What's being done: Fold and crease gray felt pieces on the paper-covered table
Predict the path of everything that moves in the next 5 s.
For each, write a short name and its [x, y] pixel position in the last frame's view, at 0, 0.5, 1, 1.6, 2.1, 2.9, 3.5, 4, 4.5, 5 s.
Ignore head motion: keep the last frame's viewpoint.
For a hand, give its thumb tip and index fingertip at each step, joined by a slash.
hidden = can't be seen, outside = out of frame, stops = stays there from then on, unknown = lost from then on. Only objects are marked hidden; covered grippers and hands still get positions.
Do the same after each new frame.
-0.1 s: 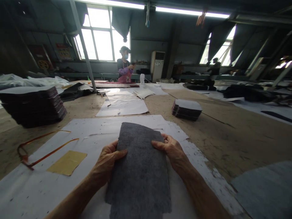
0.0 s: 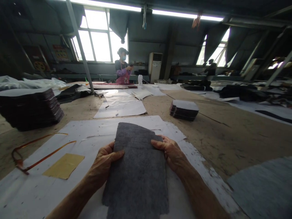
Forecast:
gray felt piece with notched corners: [137, 168] [135, 165] [135, 166] [135, 168] [137, 177] [137, 177] [137, 170] [138, 168] [137, 168] [138, 171]
left hand: [126, 151]/[127, 144] [125, 150]/[124, 143] [125, 150]/[124, 143] [125, 152]/[124, 143] [120, 156]/[116, 149] [125, 154]/[123, 143] [118, 148]/[120, 143] [119, 149]/[120, 142] [123, 152]/[125, 145] [123, 152]/[121, 148]
right hand: [151, 141]/[151, 137] [152, 142]/[148, 136] [150, 147]/[149, 137] [150, 147]/[149, 138] [151, 154]/[154, 143] [150, 148]/[152, 141] [157, 141]/[156, 140] [160, 141]/[158, 141] [153, 147]/[152, 140] [153, 147]/[153, 148]

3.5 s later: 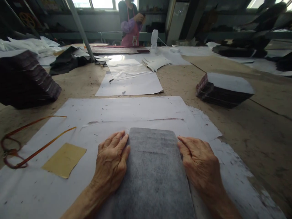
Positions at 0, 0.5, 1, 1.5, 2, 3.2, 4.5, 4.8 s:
gray felt piece with notched corners: [152, 179] [156, 178] [154, 179] [155, 183] [155, 183] [155, 182] [155, 184] [155, 184]
left hand: [127, 145]/[129, 135] [128, 148]/[129, 136] [133, 152]/[136, 141] [133, 151]/[131, 145] [129, 149]/[125, 156] [130, 150]/[126, 157] stops
right hand: [182, 142]/[179, 138] [188, 143]/[182, 140] [176, 149]/[175, 140] [176, 150]/[175, 151] [176, 156]/[191, 166] [179, 159]/[188, 167] [179, 158]/[184, 167] [179, 159]/[184, 168]

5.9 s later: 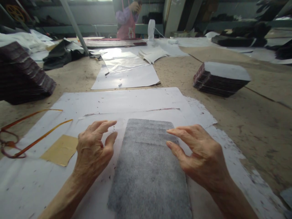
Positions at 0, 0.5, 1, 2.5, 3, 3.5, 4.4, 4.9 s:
left hand: [116, 132]/[118, 125] [123, 146]/[128, 143] [124, 145]/[120, 149] [123, 150]/[139, 133] [136, 151]/[143, 131] [152, 177]/[158, 145] [152, 177]/[157, 144] unknown
right hand: [172, 139]/[169, 133] [169, 152]/[170, 145] [175, 148]/[177, 152] [175, 147]/[162, 129] [174, 144]/[165, 130] [175, 132]/[170, 121] [171, 141]/[184, 152] [172, 144]/[186, 151]

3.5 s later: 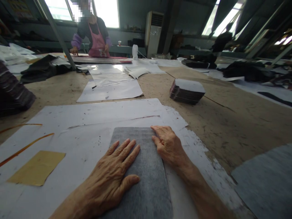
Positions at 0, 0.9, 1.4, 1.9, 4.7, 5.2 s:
gray felt piece with notched corners: [134, 174] [134, 174] [134, 174] [134, 174] [138, 180] [131, 181]
right hand: [155, 135]/[151, 127] [151, 143]/[162, 151] [153, 146]/[163, 150] [154, 147]/[162, 152] [143, 167]/[151, 156] [144, 159]/[142, 150]

